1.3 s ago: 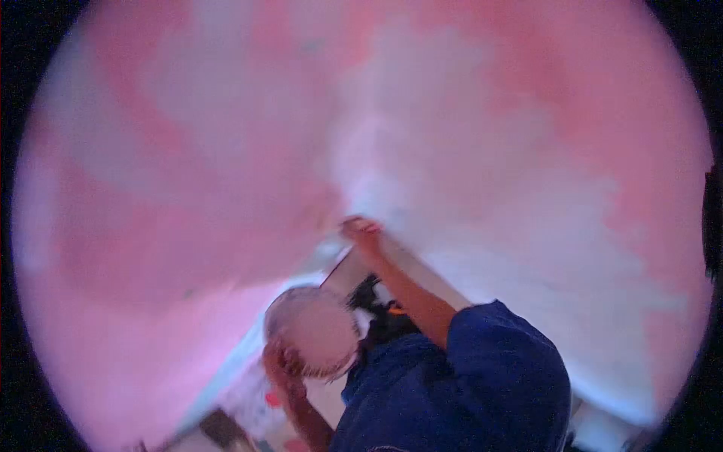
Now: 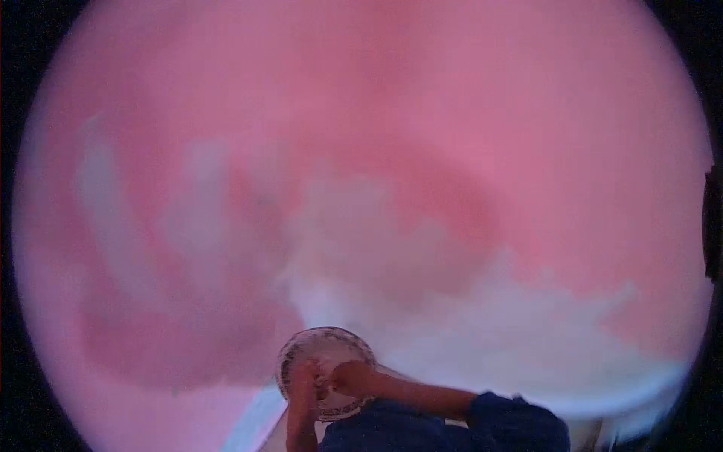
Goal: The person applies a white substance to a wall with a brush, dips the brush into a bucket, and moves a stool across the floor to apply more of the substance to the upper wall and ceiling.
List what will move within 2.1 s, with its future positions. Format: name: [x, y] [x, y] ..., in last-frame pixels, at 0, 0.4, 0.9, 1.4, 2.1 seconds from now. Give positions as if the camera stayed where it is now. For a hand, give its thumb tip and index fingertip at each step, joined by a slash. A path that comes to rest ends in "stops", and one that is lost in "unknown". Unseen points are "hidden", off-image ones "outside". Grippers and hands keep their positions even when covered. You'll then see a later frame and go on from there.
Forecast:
round paint bucket: [327, 372] [304, 402] outside [326, 445] outside
small paint brush: [324, 383] [322, 358] [304, 387] [300, 375] [288, 381]
left hand: [311, 363]/[319, 364] [311, 388]/[305, 375] [329, 425]/[322, 409] [313, 420]/[304, 401] [310, 444]/[302, 421]
right hand: [336, 389]/[335, 385] [332, 409]/[326, 400] [329, 433]/[317, 426] [338, 433]/[323, 426] [338, 424]/[321, 415]

